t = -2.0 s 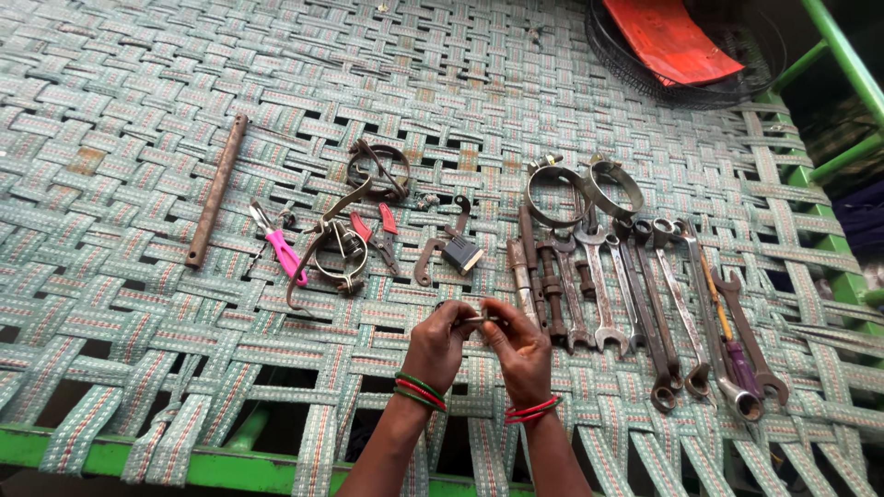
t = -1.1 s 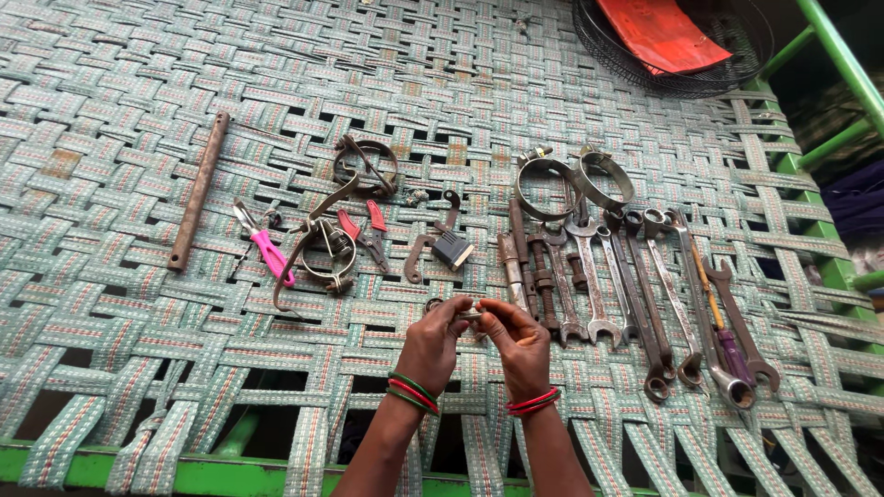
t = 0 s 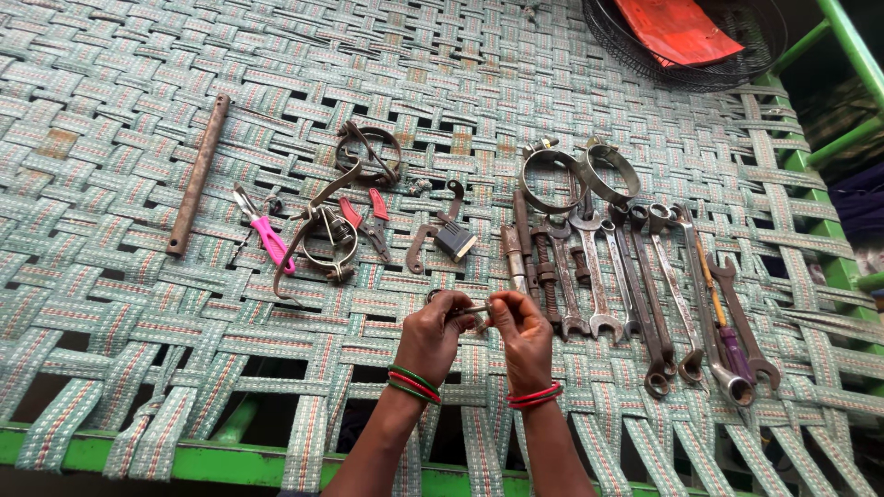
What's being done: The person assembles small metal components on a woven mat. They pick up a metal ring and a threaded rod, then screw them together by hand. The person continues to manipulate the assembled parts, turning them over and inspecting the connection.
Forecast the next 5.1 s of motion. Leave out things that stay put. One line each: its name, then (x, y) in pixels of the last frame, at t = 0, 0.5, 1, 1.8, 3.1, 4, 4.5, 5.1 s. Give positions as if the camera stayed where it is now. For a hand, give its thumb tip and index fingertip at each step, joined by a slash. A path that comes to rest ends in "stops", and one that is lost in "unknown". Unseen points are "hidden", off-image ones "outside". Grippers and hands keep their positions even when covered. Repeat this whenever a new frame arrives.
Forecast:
right hand: (496, 303)/(492, 296) (531, 296)/(506, 294) (514, 302)/(508, 292) (489, 312)/(488, 295) (475, 317)/(474, 297) (495, 306)/(483, 300) stops

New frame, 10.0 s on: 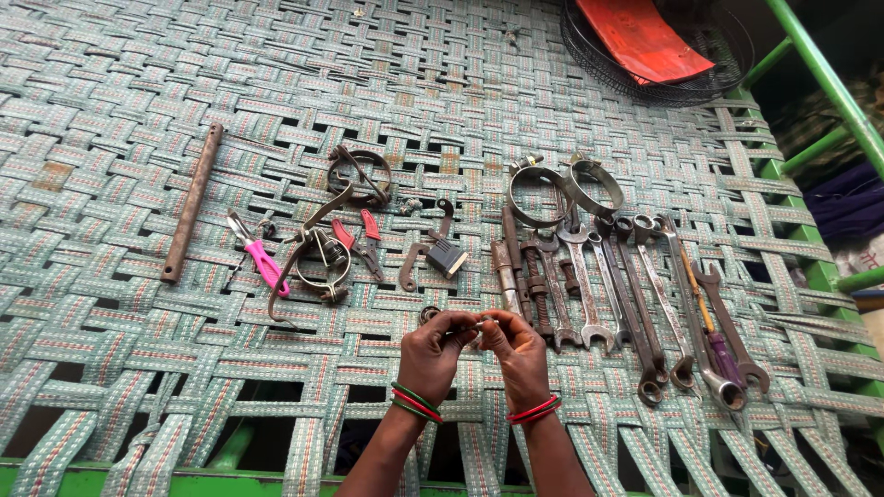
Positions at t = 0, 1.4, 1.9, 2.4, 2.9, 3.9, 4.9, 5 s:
thin threaded screw with washer: (478, 326) (475, 317) (478, 319) (474, 319) (477, 320) (475, 321) (386, 281) (386, 282)
left hand: (468, 332)/(475, 319) (464, 324)/(468, 322) (465, 325)/(468, 323) (464, 326)/(464, 323) (463, 327)/(464, 326) (464, 329)/(464, 326) (379, 288)/(374, 287) (379, 289)/(374, 286)
right hand: (485, 322)/(479, 312) (520, 307)/(497, 301) (519, 314)/(500, 302) (521, 309)/(495, 307) (516, 312)/(492, 309) (494, 322)/(486, 322) (500, 322)/(494, 314) (493, 323)/(489, 312)

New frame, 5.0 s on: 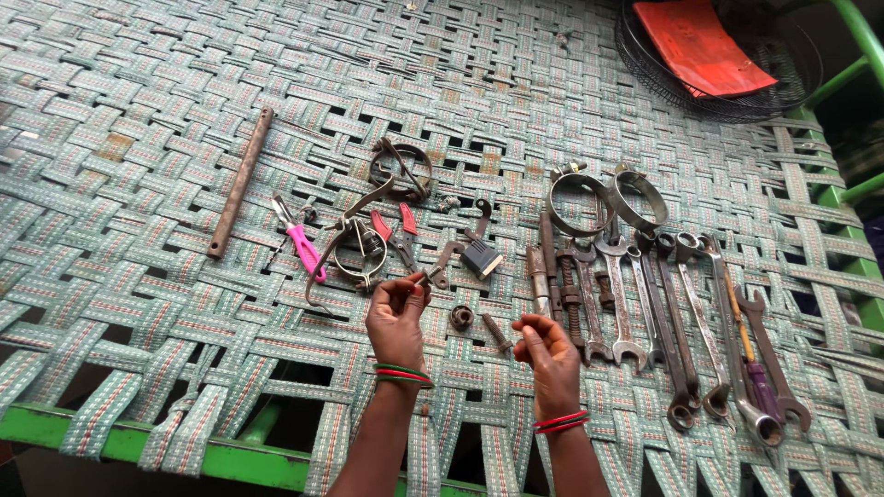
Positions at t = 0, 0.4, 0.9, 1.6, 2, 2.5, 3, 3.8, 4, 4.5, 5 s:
thin threaded screw with washer: (425, 277) (438, 291) (462, 304) (496, 320) (495, 326) (501, 324) (500, 324) (501, 326) (503, 328) (502, 326) (501, 321)
dark metal nut: (463, 319) (462, 320) (481, 320) (509, 320) (514, 327) (513, 325) (502, 323) (509, 326) (505, 328) (506, 326) (509, 321)
left hand: (418, 284)/(414, 280) (425, 292)/(430, 281) (456, 305)/(467, 292) (493, 322)/(498, 315) (491, 331)/(499, 319) (494, 326)/(498, 319) (486, 320)/(487, 315) (486, 318)/(487, 316) (492, 322)/(491, 321) stops
right hand: (528, 327)/(524, 317) (462, 351)/(465, 312) (489, 327)/(487, 312) (513, 331)/(514, 309) (525, 321)/(508, 311) (532, 321)/(510, 313) (503, 340)/(511, 312) (509, 337)/(516, 316) (506, 339)/(509, 319) (508, 340)/(515, 316) (516, 336)/(517, 313)

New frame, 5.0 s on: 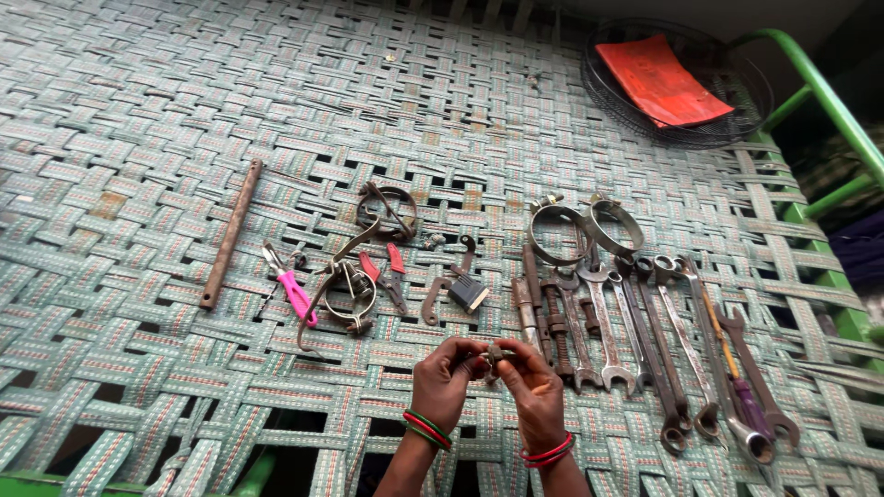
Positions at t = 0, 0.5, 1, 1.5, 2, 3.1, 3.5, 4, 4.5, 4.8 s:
thin threaded screw with washer: (488, 355) (485, 359) (457, 346) hidden hidden hidden hidden hidden hidden hidden
dark metal nut: (495, 355) (495, 359) (513, 355) (513, 372) (522, 376) (523, 369) (519, 371) (518, 370) (528, 372) (532, 378)
thick rusty threaded bolt: (486, 370) (486, 370) (486, 370) (480, 349) (514, 361) (513, 367) (512, 368) (510, 367) (519, 373) (525, 380)
left hand: (479, 358)/(483, 351) (468, 366)/(485, 347) (462, 346)/(470, 337) (477, 349)/(466, 345) (505, 365)/(503, 356) (498, 361)/(500, 355) (497, 364)/(499, 355) (496, 364)/(495, 353) (498, 359)/(498, 380) (513, 375)/(511, 403)
right hand: (504, 369)/(503, 346) (505, 358)/(497, 342) (529, 351)/(513, 344) (491, 367)/(489, 362) (530, 381)/(527, 355) (528, 376)/(524, 356) (526, 371)/(520, 361) (532, 366)/(517, 371) (522, 385)/(524, 350) (544, 387)/(535, 359)

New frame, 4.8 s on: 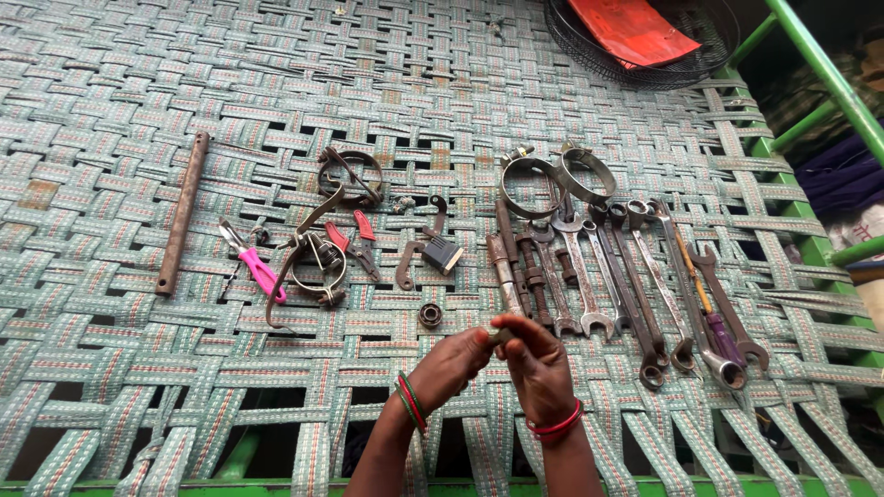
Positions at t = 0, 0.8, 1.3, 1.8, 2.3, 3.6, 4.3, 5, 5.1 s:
dark metal nut: (504, 335) (504, 333) (505, 332) (502, 313) (512, 335) (488, 343) (492, 338) hidden hidden
thick rusty threaded bolt: (495, 338) (489, 330) (495, 332) (489, 318) (502, 335) (477, 340) (481, 337) (498, 342) (501, 341)
left hand: (485, 335)/(486, 362) (491, 332)/(482, 327) (491, 336)/(475, 343) (481, 329)/(476, 320) (483, 336)/(492, 326) (466, 316)/(461, 341) (467, 316)/(461, 337) (484, 342)/(491, 333) (486, 344)/(494, 336)
right hand: (516, 343)/(507, 317) (499, 330)/(501, 307) (505, 338)/(502, 316) (533, 324)/(506, 311) (530, 320)/(502, 343) (490, 346)/(476, 334) (495, 341)/(489, 322) (510, 317)/(508, 354) (511, 314)/(508, 351)

